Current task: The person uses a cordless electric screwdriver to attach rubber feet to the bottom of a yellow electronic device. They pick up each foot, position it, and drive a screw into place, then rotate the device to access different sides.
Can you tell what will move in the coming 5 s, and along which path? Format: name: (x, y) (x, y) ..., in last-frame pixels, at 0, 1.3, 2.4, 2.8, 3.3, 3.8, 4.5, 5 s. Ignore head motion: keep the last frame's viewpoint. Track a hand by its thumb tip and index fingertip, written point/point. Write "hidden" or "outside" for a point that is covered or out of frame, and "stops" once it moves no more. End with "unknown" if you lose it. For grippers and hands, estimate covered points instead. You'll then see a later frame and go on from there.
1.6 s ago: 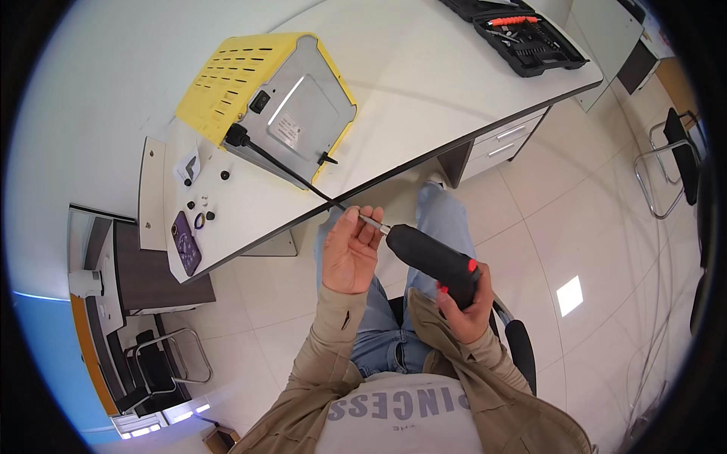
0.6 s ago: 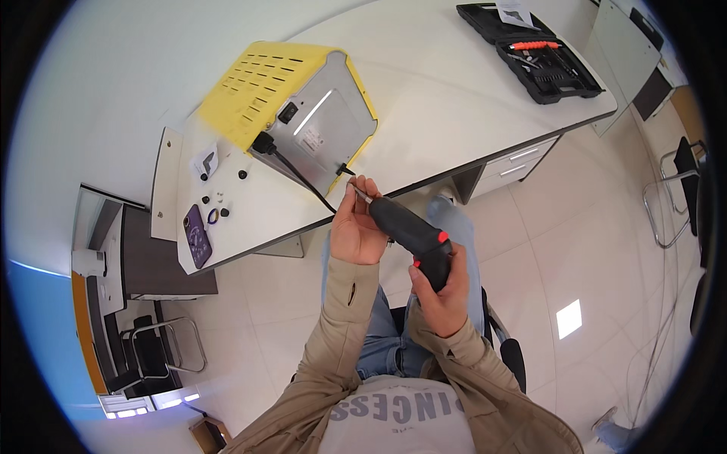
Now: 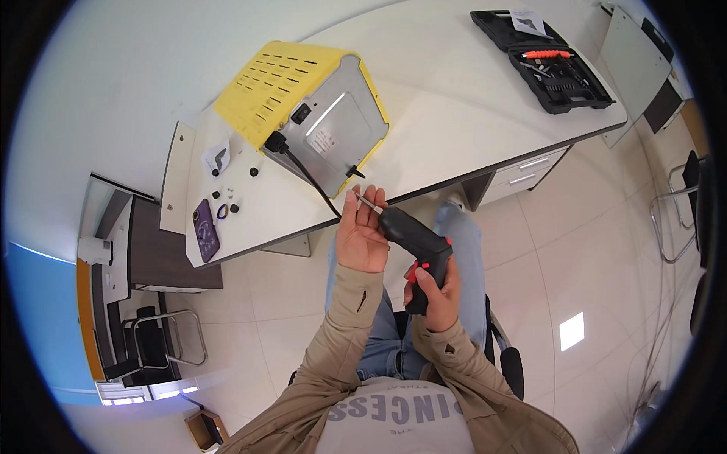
black and red cordless screwdriver: (419, 242) (415, 176) (407, 162) (400, 160) (406, 160) (406, 159) stops
yellow mini toaster oven: (304, 116) (304, 116) (304, 116) (310, 112) (321, 109) stops
small metal screw: (354, 193) (329, 115) (310, 104) (306, 106) (313, 105) stops
left hand: (349, 198)/(355, 187) (321, 118)/(332, 106) (358, 207)/(385, 189) (233, 71)/(227, 70) (256, 70)/(250, 73) stops
right hand: (420, 270)/(427, 255) (410, 220)/(432, 197) (410, 209)/(429, 170) (400, 212)/(420, 165) (402, 215)/(426, 150) (406, 208)/(426, 144) (406, 209)/(429, 144) (407, 206)/(431, 154)

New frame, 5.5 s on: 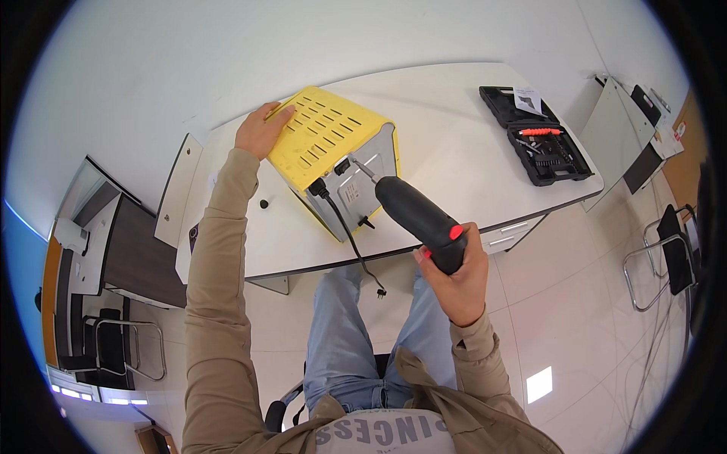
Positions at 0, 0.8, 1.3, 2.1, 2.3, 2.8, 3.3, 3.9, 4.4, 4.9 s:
black and red cordless screwdriver: (421, 217) (424, 216) (422, 217) (422, 216) (424, 217) (426, 215) (422, 221) (445, 239) (451, 268) (425, 282)
right hand: (422, 253)/(444, 240) (422, 251)/(448, 217) (416, 258)/(453, 195) (416, 254)/(453, 196) (415, 254)/(455, 199) (415, 251)/(447, 203) (410, 253)/(439, 208) (447, 272)/(435, 243) (464, 300)/(433, 288) (437, 311)/(411, 299)

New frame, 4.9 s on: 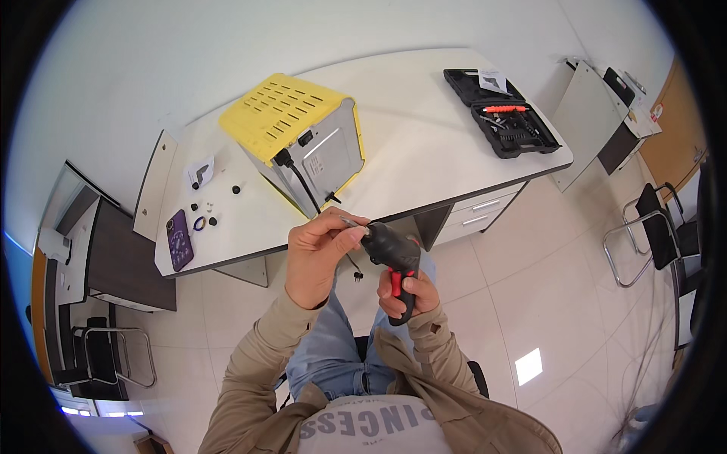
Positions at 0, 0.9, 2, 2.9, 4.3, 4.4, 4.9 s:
black and red cordless screwdriver: (394, 252) (415, 246) (448, 176) (440, 139) (447, 141) stops
left hand: (358, 234)/(361, 232) (331, 241)/(331, 223) (206, 191)/(201, 181) (294, 146)/(286, 111) (276, 144)/(255, 124) (240, 132)/(228, 121) (233, 129)/(247, 128)
right hand: (408, 280)/(381, 270) (427, 275)/(406, 284) (442, 192)/(448, 181) (443, 154)/(468, 128) (374, 166)/(388, 138) (364, 176)/(385, 144) (334, 197)/(355, 152)

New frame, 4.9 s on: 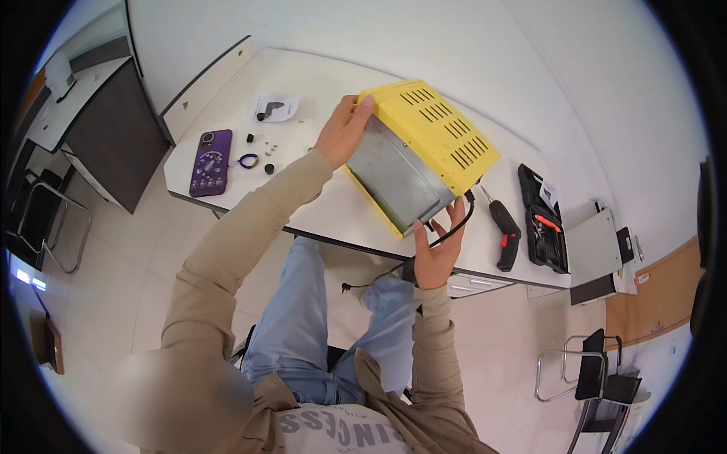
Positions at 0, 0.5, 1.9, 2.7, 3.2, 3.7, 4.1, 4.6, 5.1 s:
yellow mini toaster oven: (419, 153) (425, 156) (420, 164) (402, 170) (405, 167) (410, 168) (411, 175) (408, 178) (411, 182)
left hand: (370, 100)/(365, 104) (379, 164)/(353, 120) (344, 141)/(360, 119) (327, 145)/(340, 127) (344, 164)/(339, 147) (326, 150)/(342, 140) (309, 155)/(320, 141) (339, 174)/(332, 153) (334, 172)/(334, 154)
right hand: (418, 225)/(458, 199) (446, 226)/(461, 198) (425, 237)/(460, 212) (382, 267)/(404, 236) (477, 218)/(481, 205) (443, 232)/(443, 211) (426, 252)/(446, 232) (420, 243)/(447, 234) (420, 254)/(445, 240)

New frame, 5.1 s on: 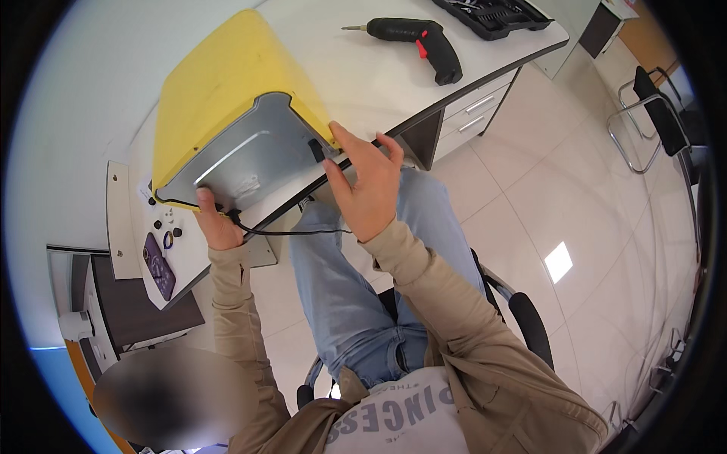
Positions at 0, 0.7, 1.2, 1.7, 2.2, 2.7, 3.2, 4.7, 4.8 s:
yellow mini toaster oven: (242, 123) (251, 127) (248, 130) (233, 119) (210, 81) (219, 68) (219, 62) (266, 97) (272, 98)
left hand: (196, 191)/(199, 168) (199, 199)/(202, 175) (197, 193)/(208, 173) (168, 176)/(191, 150) (147, 147)/(181, 124) (155, 134)/(180, 113) (152, 121)/(180, 101) (180, 72)/(211, 63) (180, 78)/(209, 68)
right hand: (328, 166)/(334, 127) (332, 184)/(349, 135) (336, 178)/(348, 132) (320, 164)/(340, 108) (288, 103)/(313, 53) (299, 88)/(319, 40) (296, 76)/(317, 34) (356, 113)/(364, 79) (365, 112)/(367, 80)

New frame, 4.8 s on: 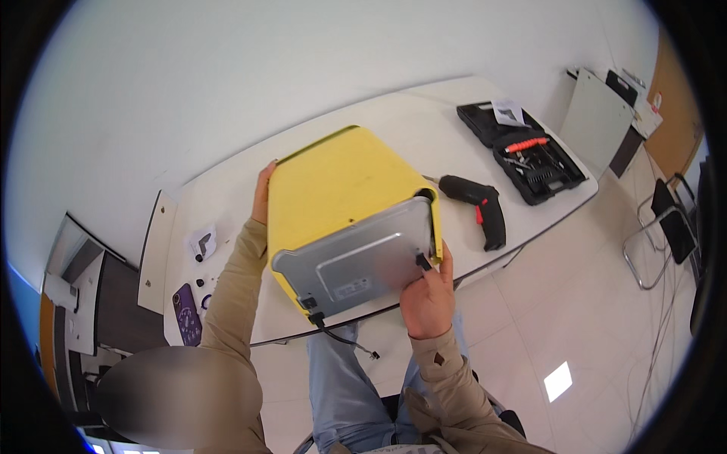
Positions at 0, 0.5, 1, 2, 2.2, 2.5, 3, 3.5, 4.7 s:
yellow mini toaster oven: (352, 225) (362, 225) (331, 232) (345, 230) (320, 248) (324, 243) (324, 244) (327, 243) (339, 232)
left hand: (268, 163)/(297, 165) (260, 207)/(258, 195) (260, 253)/(257, 239) (229, 264)/(211, 251) (221, 254)/(207, 245) (237, 251)/(221, 235) (252, 254)/(214, 245) (263, 260)/(232, 246) (264, 240)/(252, 219)
right hand: (427, 263)/(433, 234) (462, 220)/(442, 205) (418, 193)/(394, 189) (407, 178)/(378, 174) (411, 162)/(386, 154) (384, 166)/(382, 145) (394, 166)/(389, 142) (390, 168)/(380, 147) (421, 165)/(392, 167)

